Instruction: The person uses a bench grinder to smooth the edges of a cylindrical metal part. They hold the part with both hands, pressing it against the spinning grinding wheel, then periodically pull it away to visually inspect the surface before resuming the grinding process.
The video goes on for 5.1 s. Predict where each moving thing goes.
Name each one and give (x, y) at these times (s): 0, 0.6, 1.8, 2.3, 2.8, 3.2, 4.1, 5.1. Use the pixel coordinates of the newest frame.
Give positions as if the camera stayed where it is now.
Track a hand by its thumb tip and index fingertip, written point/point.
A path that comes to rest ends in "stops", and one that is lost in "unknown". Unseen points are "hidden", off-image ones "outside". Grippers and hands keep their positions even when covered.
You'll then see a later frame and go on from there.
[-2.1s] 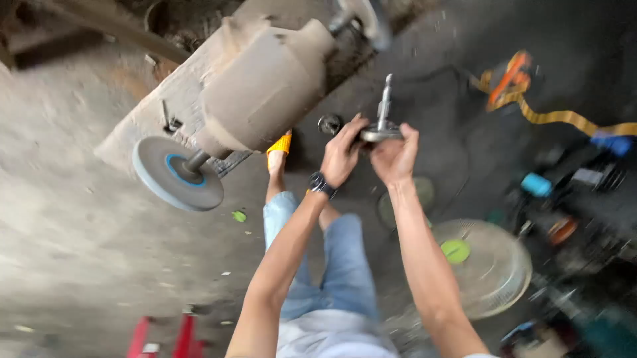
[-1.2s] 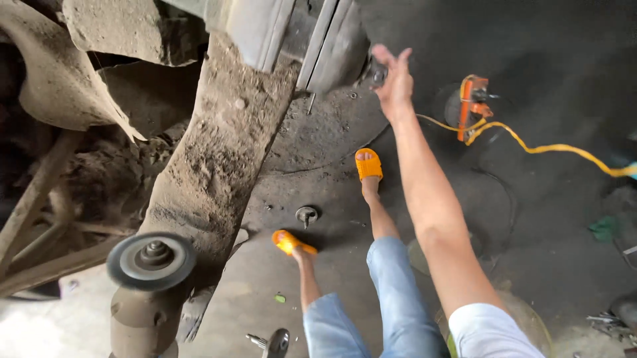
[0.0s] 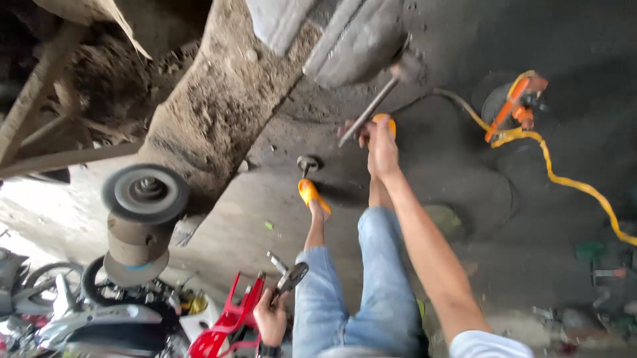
metal crankshaft half (disc with splined shaft): (290, 276) (295, 275) (301, 269) (302, 264) (299, 267) (288, 270) (264, 293) (262, 328)
metal vise handle rod: (368, 109) (386, 105) outside (459, 11) (364, 103) (359, 114) (361, 68) (361, 68)
left hand: (285, 294)/(281, 294) (289, 294)/(283, 293) (296, 285)/(291, 284) (298, 280)/(292, 276) (297, 284)/(292, 281) (285, 284)/(279, 280) (260, 299)/(256, 292) (251, 334)/(253, 332)
right hand: (385, 118)/(351, 124) (383, 143)/(352, 163) outside outside (350, 119)/(344, 130) (341, 140)/(371, 118) (326, 325)/(324, 324) (276, 332)/(272, 314)

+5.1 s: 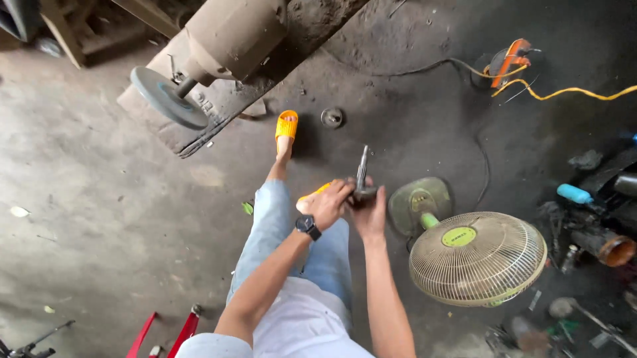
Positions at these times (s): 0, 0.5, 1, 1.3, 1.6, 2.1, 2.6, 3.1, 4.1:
metal crankshaft half (disc with splined shaft): (361, 189) (351, 54) (344, 9) (338, 44) (346, 21) (337, 13) (344, 2) (338, 18) (339, 18)
left hand: (346, 197)/(355, 187) (337, 62)/(332, 36) (329, 25)/(331, 19) (324, 54)/(329, 38) (330, 32)/(326, 21) (324, 28)/(324, 10) (329, 17)/(325, 12) (326, 29)/(327, 16) (328, 34)/(327, 16)
right hand: (382, 187)/(367, 180) (373, 45)/(362, 49) outside (352, 25)/(345, 35) outside/(353, 10) outside/(344, 9) outside outside/(342, 12) outside/(344, 13)

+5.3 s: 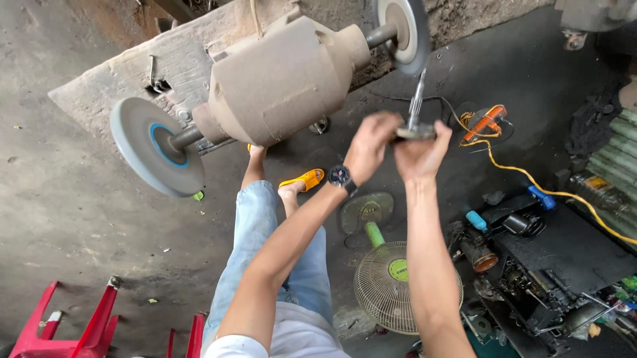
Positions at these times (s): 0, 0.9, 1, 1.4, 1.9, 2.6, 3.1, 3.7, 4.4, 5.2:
metal crankshaft half (disc with splined shaft): (413, 129) (405, 134) (406, 114) (404, 109) (407, 127) (400, 156) (404, 169) (406, 92) (404, 124) (409, 194)
left hand: (386, 130)/(401, 118) (387, 140)/(398, 131) (386, 122)/(384, 98) (379, 110)/(384, 91) (387, 131)/(394, 112) (376, 155)/(388, 148) (385, 173)/(398, 165) (380, 95)/(384, 87) (377, 127)/(372, 103) (385, 196)/(410, 188)
right hand: (435, 123)/(422, 120) (422, 130)/(405, 126) (427, 105)/(411, 104) (423, 104)/(409, 102) (426, 120)/(410, 114) (420, 155)/(401, 141) (427, 164)/(400, 148) (430, 83)/(414, 80) (424, 115)/(409, 112) (420, 196)/(417, 173)

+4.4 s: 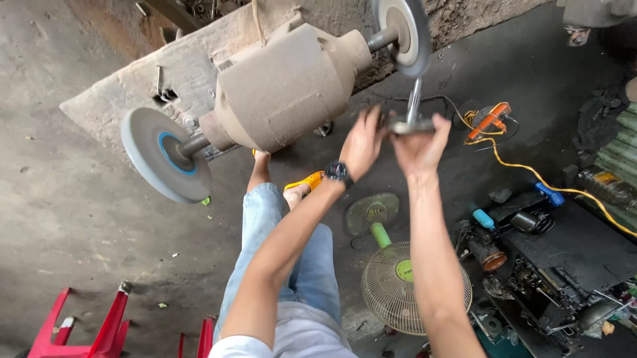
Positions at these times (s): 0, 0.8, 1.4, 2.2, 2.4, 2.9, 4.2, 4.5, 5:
metal crankshaft half (disc with splined shaft): (411, 124) (417, 194) (419, 161) (436, 70) (434, 75) (438, 72) (435, 72) stops
left hand: (384, 128)/(378, 105) (395, 196)/(419, 188) (399, 172)/(395, 163) (402, 87)/(399, 87) (403, 96)/(401, 86) (406, 89)/(400, 84) (404, 86)/(400, 86) (409, 88)/(402, 89) (406, 89)/(400, 92)
right hand: (432, 115)/(416, 112) (429, 195)/(426, 172) (421, 173)/(428, 166) (436, 86)/(439, 83) (430, 97)/(434, 97) (438, 96)/(440, 95) (423, 104)/(424, 100) (429, 99)/(435, 83) (428, 97)/(429, 96)

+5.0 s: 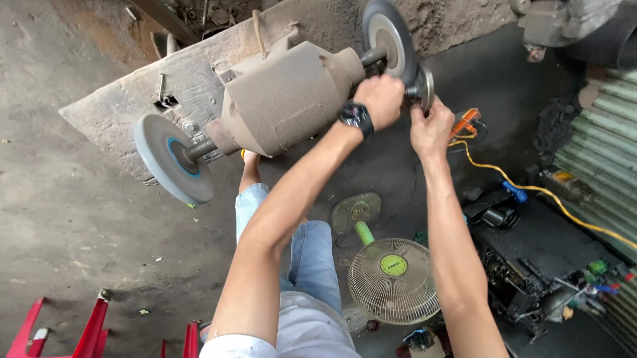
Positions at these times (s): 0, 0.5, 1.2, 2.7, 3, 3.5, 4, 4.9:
metal crankshaft half (disc with splined shaft): (422, 89) (385, 173) (399, 112) (405, 108) (377, 101) (388, 106) (408, 110) (375, 101)
left hand: (396, 98)/(391, 101) (370, 150)/(358, 166) (390, 108)/(382, 101) (389, 105)/(384, 105) (358, 111)/(356, 109) (375, 107)/(370, 106) (397, 108)/(389, 108) (364, 113)/(358, 110)
right hand: (416, 106)/(417, 106) (394, 180)/(393, 175) (399, 115)/(390, 115) (402, 108)/(400, 115) (368, 108)/(369, 118) (384, 109)/(383, 117) (407, 116)/(405, 122) (367, 109)/(371, 120)

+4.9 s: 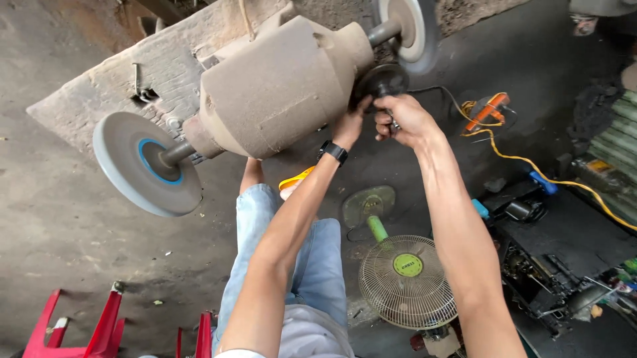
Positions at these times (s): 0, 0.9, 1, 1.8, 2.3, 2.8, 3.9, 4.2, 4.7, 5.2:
metal crankshaft half (disc with splined shaft): (382, 87) (433, 84) (414, 86) (427, 95) (392, 104) (406, 79) (400, 75) (400, 80) (395, 116) (400, 91)
left hand: (369, 102)/(364, 99) (395, 89)/(406, 89) (382, 90)/(389, 92) (395, 100)/(402, 100) (361, 108)/(368, 104) (393, 74)/(402, 73) (393, 83)/(395, 84) (408, 84)/(385, 72) (407, 151)/(387, 121) (407, 116)/(389, 93)
right hand: (372, 99)/(376, 112) (405, 98)/(431, 78) (389, 96)/(412, 77) (409, 106)/(421, 98) (384, 120)/(389, 106) (383, 87)/(392, 79) (434, 65)/(403, 48) (433, 71)/(404, 56) (394, 124)/(400, 114) (398, 100)/(404, 87)

